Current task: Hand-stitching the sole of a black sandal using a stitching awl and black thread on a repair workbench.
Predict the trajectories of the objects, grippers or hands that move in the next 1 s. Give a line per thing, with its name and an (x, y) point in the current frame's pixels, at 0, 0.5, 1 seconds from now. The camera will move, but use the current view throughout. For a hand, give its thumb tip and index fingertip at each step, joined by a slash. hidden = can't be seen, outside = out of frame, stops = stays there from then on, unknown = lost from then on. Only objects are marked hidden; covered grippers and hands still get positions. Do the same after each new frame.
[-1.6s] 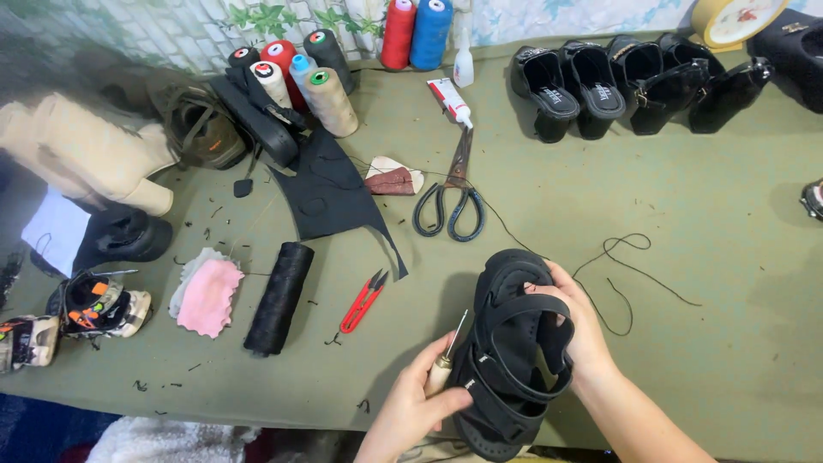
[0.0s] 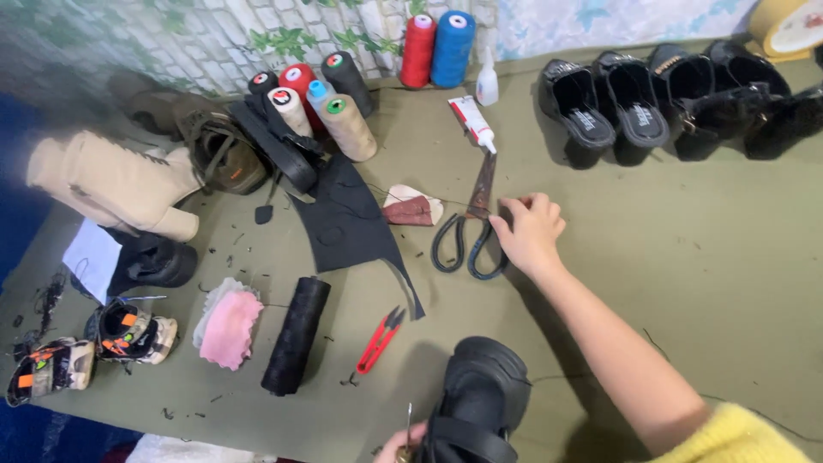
loose strand of black thread: (547, 378) (589, 313) (509, 208)
right hand: (496, 221)/(504, 206) (591, 159)/(583, 161) (499, 205)/(499, 211)

